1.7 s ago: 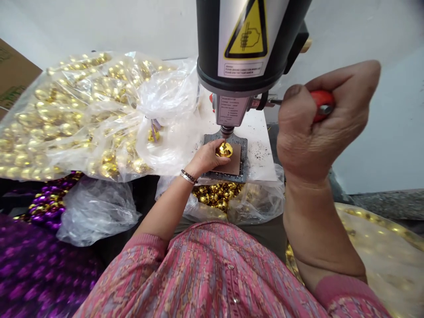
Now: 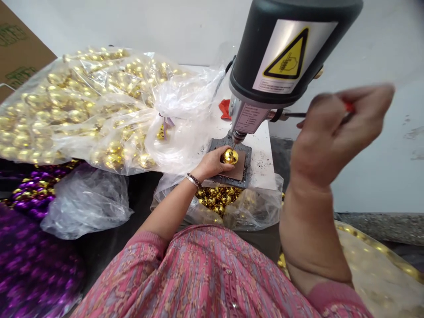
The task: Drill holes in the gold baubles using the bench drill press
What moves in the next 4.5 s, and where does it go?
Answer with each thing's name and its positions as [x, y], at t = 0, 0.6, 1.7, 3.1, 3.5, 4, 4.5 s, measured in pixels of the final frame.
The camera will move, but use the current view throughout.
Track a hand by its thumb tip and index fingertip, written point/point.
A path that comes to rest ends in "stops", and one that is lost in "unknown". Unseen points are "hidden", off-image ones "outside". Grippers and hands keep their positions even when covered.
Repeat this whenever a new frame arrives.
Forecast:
gold bauble: [161, 133] [161, 133] [176, 132] [221, 152] [226, 153] [230, 155] [231, 156]
drill press lever with red handle: [344, 108] [354, 95] [341, 111] [357, 83] [359, 77] [336, 114] [309, 143]
left hand: [230, 167]/[233, 151] [219, 183]/[222, 165] [184, 135]/[179, 130] [228, 154]/[223, 147] [229, 161]/[227, 147] [230, 166]/[231, 151] [230, 166]/[232, 152]
right hand: [329, 105]/[314, 115] [331, 78]/[330, 91] [322, 93]/[314, 108] [338, 68]/[346, 84] [343, 59]/[347, 73] [307, 98]/[321, 114] [292, 132]/[290, 135]

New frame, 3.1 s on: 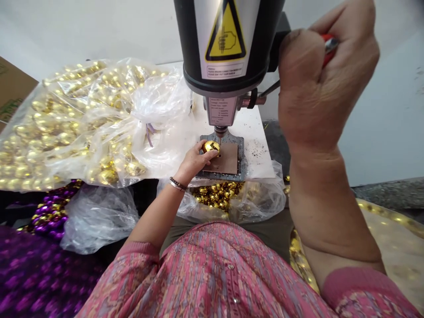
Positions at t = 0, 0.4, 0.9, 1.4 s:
gold bauble: [211, 148] [218, 149] [221, 151] [221, 151]
drill press lever with red handle: [325, 48] [328, 40] [308, 90] [288, 127]
left hand: [218, 150]/[213, 143] [221, 156]/[217, 142] [224, 161]/[222, 146] [224, 161]/[224, 146]
right hand: [300, 34]/[313, 52] [307, 22]/[311, 38] [273, 78]/[292, 93] [268, 118]/[268, 122]

